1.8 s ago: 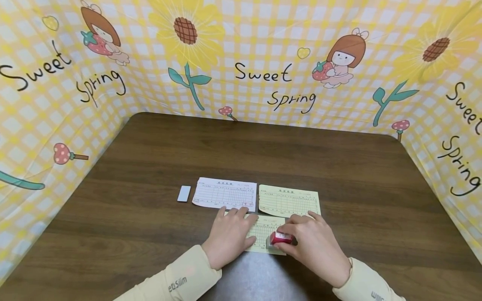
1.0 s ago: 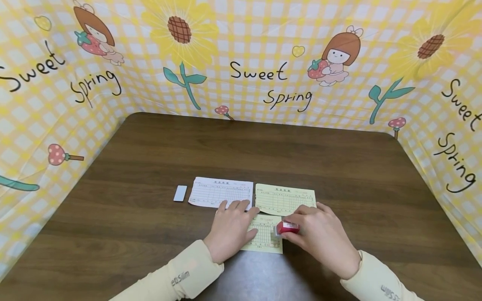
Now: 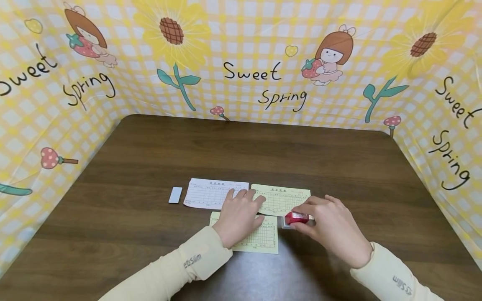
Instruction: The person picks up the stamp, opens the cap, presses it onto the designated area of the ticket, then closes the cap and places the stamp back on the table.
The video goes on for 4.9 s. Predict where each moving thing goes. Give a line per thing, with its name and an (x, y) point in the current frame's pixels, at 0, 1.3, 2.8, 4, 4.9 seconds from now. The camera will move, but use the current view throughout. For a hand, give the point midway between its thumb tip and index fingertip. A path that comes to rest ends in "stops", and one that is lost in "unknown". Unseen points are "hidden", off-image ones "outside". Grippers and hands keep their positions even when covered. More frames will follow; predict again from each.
red stamp with gray base: (294, 220) (310, 206) stops
left hand: (254, 207) (264, 201) (271, 200) stops
right hand: (283, 220) (300, 208) stops

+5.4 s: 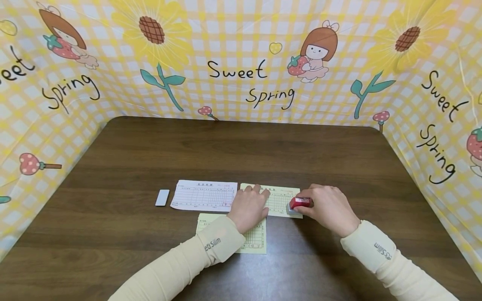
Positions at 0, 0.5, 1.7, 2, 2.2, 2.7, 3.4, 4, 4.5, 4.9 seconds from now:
red stamp with gray base: (300, 204) (298, 205) (298, 205) (297, 205) (298, 205) (298, 205) (297, 205) (293, 201) (288, 200) (283, 199)
left hand: (259, 200) (258, 201) (259, 200) (258, 201) (258, 201) (259, 202) (259, 201) (254, 199) (245, 198) (237, 197)
right hand: (288, 205) (286, 206) (284, 208) (284, 207) (284, 207) (285, 207) (285, 207) (284, 202) (277, 201) (273, 201)

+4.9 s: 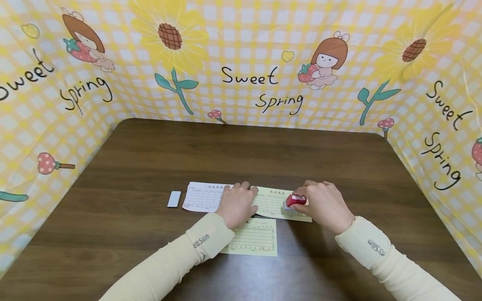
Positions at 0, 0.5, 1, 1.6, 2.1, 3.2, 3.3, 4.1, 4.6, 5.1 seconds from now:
red stamp with gray base: (294, 201) (287, 200) (281, 200) (275, 200) (272, 200) (266, 201) stops
left hand: (248, 199) (238, 197) (229, 197) (222, 196) (216, 196) (206, 196) (204, 196) (193, 197) (187, 197) (180, 195)
right hand: (284, 203) (277, 202) (271, 203) (265, 203) (263, 203) (256, 204) stops

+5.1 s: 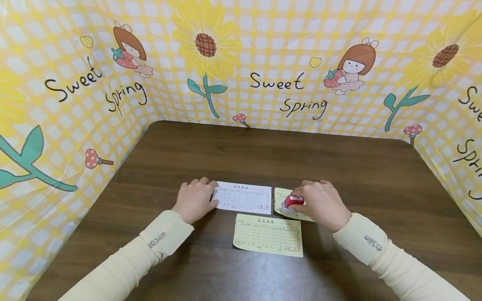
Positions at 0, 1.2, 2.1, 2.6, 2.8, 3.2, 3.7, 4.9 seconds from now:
pale gray rectangular stamp cap: (203, 196) (203, 196) (205, 196) (205, 196) (205, 197) (205, 197) (205, 195) (216, 191)
left hand: (209, 193) (202, 196) (197, 196) (198, 197) (198, 197) (198, 197) (197, 195) (209, 191)

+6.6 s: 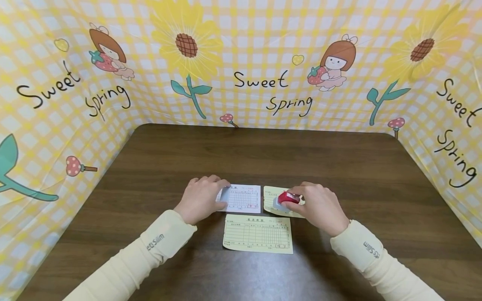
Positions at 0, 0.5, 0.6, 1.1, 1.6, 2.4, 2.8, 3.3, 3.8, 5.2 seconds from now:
red stamp with gray base: (285, 200) (284, 199) (284, 199) (283, 198) (282, 198) (281, 196) (280, 196) stops
pale gray rectangular stamp cap: (224, 194) (229, 193) (230, 193) (238, 193) (243, 194) (250, 194) (252, 194) (257, 194) (259, 194) (264, 192)
left hand: (220, 194) (225, 193) (226, 193) (233, 193) (238, 194) (246, 194) (248, 195) (252, 195) (254, 195) (258, 192)
right hand: (277, 200) (277, 200) (277, 199) (275, 198) (275, 197) (273, 195) (272, 194) (271, 192) stops

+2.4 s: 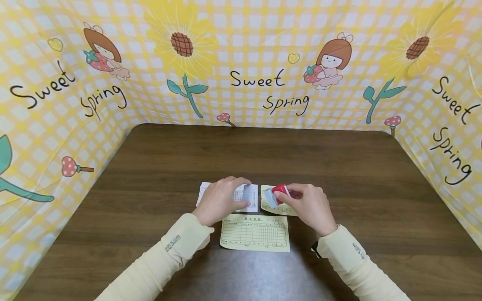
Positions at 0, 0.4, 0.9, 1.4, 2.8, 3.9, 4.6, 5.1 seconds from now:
pale gray rectangular stamp cap: (247, 193) (249, 193) (254, 193) (256, 193) (261, 191) stops
left hand: (242, 194) (245, 194) (248, 194) (251, 194) (254, 191) stops

